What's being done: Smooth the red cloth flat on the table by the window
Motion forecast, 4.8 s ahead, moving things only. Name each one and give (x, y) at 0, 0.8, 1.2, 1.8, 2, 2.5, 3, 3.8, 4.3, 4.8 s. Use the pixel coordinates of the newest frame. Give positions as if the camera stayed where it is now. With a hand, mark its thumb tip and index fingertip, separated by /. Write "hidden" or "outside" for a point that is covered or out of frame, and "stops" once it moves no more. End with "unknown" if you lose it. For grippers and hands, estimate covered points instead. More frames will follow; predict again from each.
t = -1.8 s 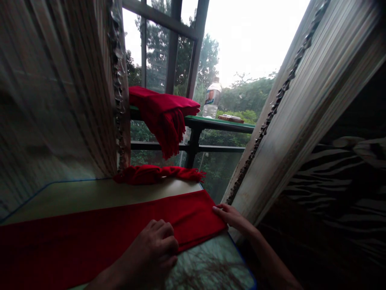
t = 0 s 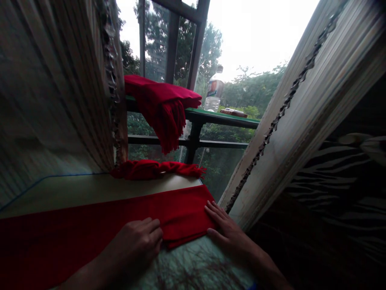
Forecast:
left hand: (154, 236)/(156, 243) (167, 196)/(169, 189) (168, 192)/(168, 194) (166, 204)/(169, 192) (165, 218)/(166, 197) (170, 218)/(169, 196) (172, 225)/(171, 198) (171, 254)/(176, 223) (161, 244)/(167, 248) (175, 229)/(175, 220)
right hand: (207, 231)/(203, 206) (189, 198)/(187, 187) (191, 196)/(190, 187) (191, 198)/(190, 188) (192, 197)/(191, 187) (205, 188)/(208, 186) (203, 186)/(206, 184) (196, 196)/(194, 188) (193, 198)/(193, 189) (189, 199)/(189, 186)

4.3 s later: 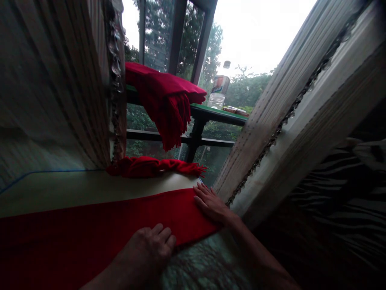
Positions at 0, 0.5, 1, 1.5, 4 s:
left hand: (161, 246)/(167, 249) (176, 229)/(176, 220) (184, 214)/(178, 192) (184, 237)/(176, 202) outside
right hand: (193, 197)/(193, 187) (190, 198)/(189, 185) (188, 201)/(189, 189) (185, 206)/(186, 190) outside

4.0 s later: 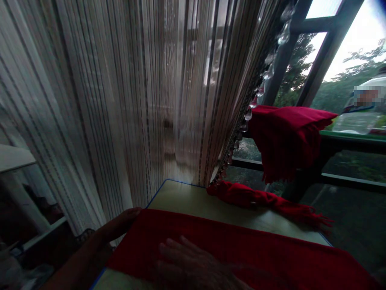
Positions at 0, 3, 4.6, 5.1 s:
right hand: outside/(161, 262) (237, 214)/(242, 224) (287, 248)/(278, 230) (293, 259)/(279, 238)

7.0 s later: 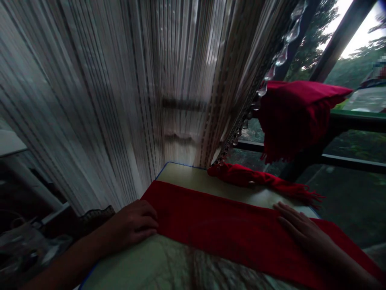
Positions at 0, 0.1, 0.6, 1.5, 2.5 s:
long flat red cloth: (222, 226) (222, 226) (222, 227) (220, 223) (214, 222)
left hand: (155, 230)/(162, 227) (154, 228)/(159, 229) (159, 221)/(158, 224) (172, 205)/(174, 189) (159, 186)/(161, 178)

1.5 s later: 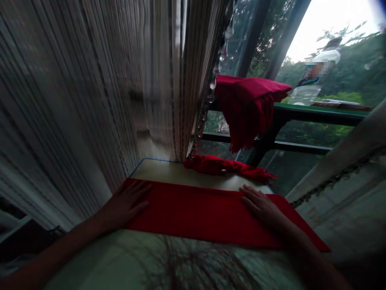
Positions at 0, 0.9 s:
left hand: (148, 203)/(150, 186) (134, 186)/(137, 177)

